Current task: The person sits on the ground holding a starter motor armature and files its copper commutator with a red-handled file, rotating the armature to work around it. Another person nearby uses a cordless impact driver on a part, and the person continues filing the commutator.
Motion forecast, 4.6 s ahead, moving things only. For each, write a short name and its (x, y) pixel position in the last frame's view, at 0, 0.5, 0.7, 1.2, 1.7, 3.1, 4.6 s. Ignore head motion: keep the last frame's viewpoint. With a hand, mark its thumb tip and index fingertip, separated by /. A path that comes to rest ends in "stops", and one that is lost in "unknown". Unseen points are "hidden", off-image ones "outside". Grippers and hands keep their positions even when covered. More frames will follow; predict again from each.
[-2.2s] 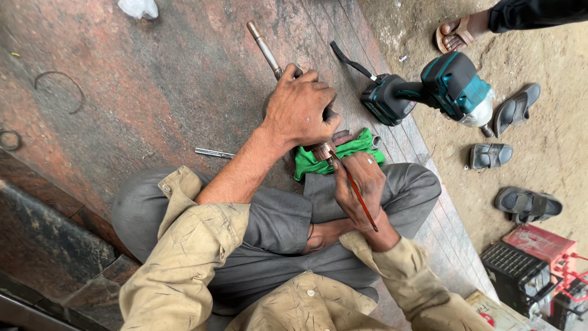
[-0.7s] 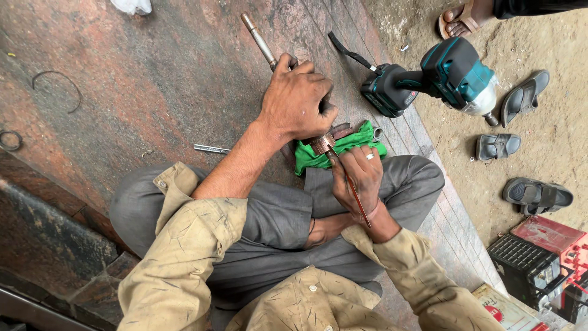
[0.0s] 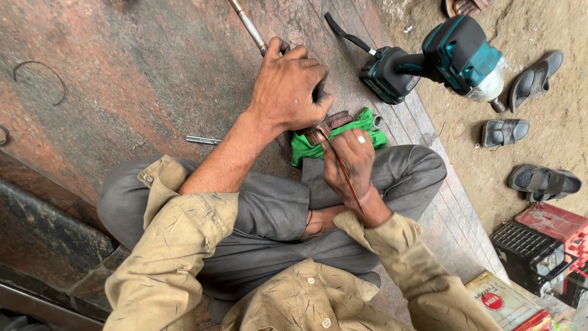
thin red file blade: (343, 172) (376, 165) (373, 156) (361, 169) (355, 178) (351, 148) (330, 112)
left hand: (328, 98)/(315, 82) (320, 105)/(310, 91) (316, 112)/(310, 96) (313, 117)/(310, 97) (312, 110)/(307, 95) (299, 93)/(298, 83) (290, 89)/(291, 80)
right hand: (324, 145)/(330, 149) (347, 148)/(348, 148) (351, 152)/(346, 156) (333, 165)/(342, 169) (329, 165)/(340, 170) (321, 145)/(329, 147) (485, 110)/(483, 102)

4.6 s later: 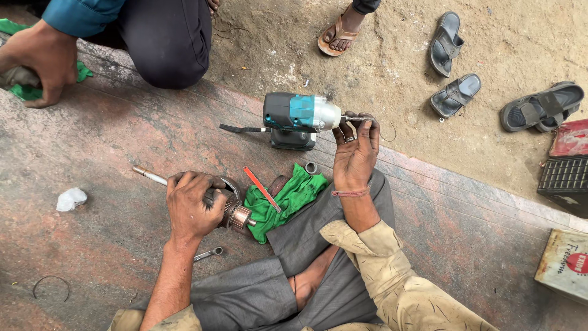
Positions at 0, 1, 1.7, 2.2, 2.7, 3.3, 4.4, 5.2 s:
right hand: (371, 119)/(367, 113) (366, 117)/(360, 111) (364, 117)/(358, 111) (358, 116)/(356, 111) (361, 115)/(357, 111) (363, 114)/(359, 109) stops

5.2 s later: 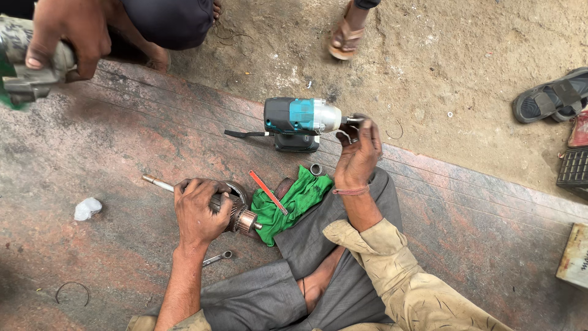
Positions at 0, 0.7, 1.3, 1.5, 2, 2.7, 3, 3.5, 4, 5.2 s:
right hand: (370, 115)/(358, 109) (372, 115)/(362, 110) (375, 114)/(366, 108) (375, 113)/(367, 107) (383, 114)/(375, 108) (359, 114)/(352, 108) (383, 113)/(374, 108) (362, 115)/(366, 107) (362, 112)/(358, 105) (354, 135)/(388, 123)

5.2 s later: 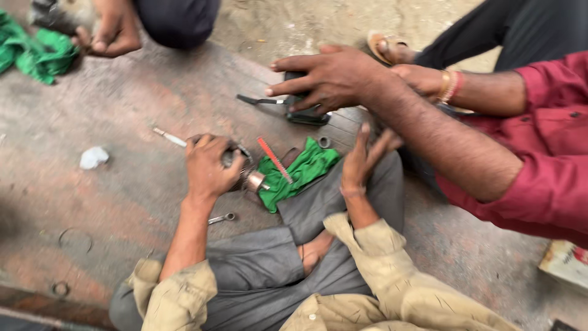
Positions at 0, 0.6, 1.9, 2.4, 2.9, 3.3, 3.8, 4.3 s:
thin red file blade: (275, 160) (268, 153) (320, 192) (309, 192) (295, 187) (297, 188) (289, 189) (286, 190)
left hand: (241, 153)/(234, 148) (249, 148)/(239, 140) (256, 154)/(248, 148) (258, 154)/(250, 147) (258, 152)/(245, 145) (255, 151)/(243, 144) stops
right hand: (369, 107)/(403, 99) (256, 156)/(257, 135) (307, 195)/(313, 190) (292, 191)/(295, 189) (276, 187)/(281, 187) (286, 191)/(291, 191) (277, 189)/(283, 187) (276, 190)/(284, 191)

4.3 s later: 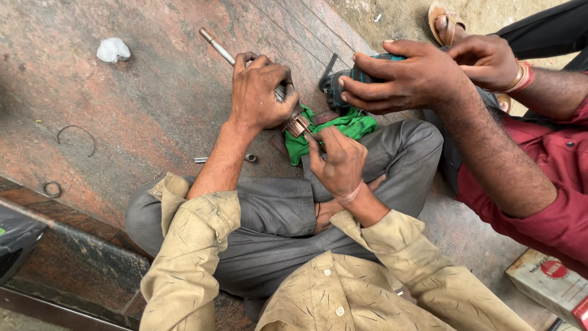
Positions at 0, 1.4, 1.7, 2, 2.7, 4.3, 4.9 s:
starter motor armature: (266, 93) (263, 95) (259, 97) (255, 100) (253, 103) (253, 103) (267, 98)
thin red file blade: (318, 143) (314, 141) (319, 151) (321, 140) (326, 144) (381, 142) (338, 133)
left hand: (300, 89)/(290, 79) (284, 87)/(281, 83) (275, 92)/(274, 85) (268, 96)/(267, 88) (265, 98)/(267, 92) (273, 98)/(267, 88) (290, 96)/(282, 81)
right hand: (312, 139)/(322, 141) (314, 145)/(326, 145) (323, 155)/(332, 155) (325, 137)/(322, 124) (364, 98)/(351, 81) (374, 73)/(362, 64) (406, 50)/(364, 38)

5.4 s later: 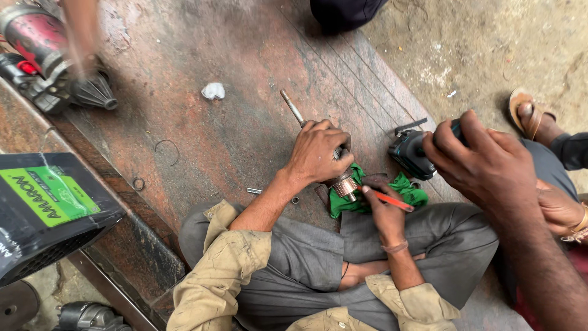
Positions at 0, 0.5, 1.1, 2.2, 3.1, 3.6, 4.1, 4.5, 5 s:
thin red file blade: (388, 199) (405, 214) (392, 234) (379, 239) (376, 236) (381, 237) (383, 233) (372, 237) (372, 238)
right hand: (390, 165)/(384, 152) (379, 198)/(389, 194) (365, 213)/(377, 216) (359, 208)/(365, 213) (360, 210)/(365, 214) (359, 208)/(368, 212) (358, 206)/(368, 211) (360, 211)/(363, 216) (358, 207)/(359, 211)

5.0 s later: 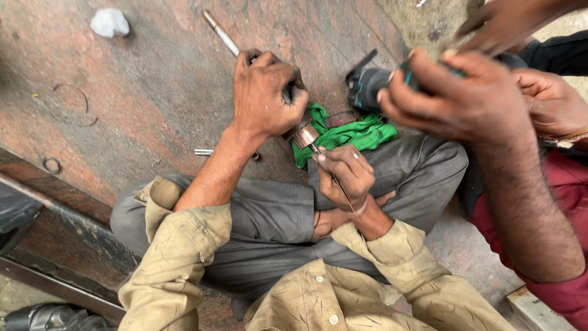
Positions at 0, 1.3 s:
thin red file blade: (337, 184) (358, 167)
right hand: (319, 153)/(321, 157) (326, 149)/(337, 149)

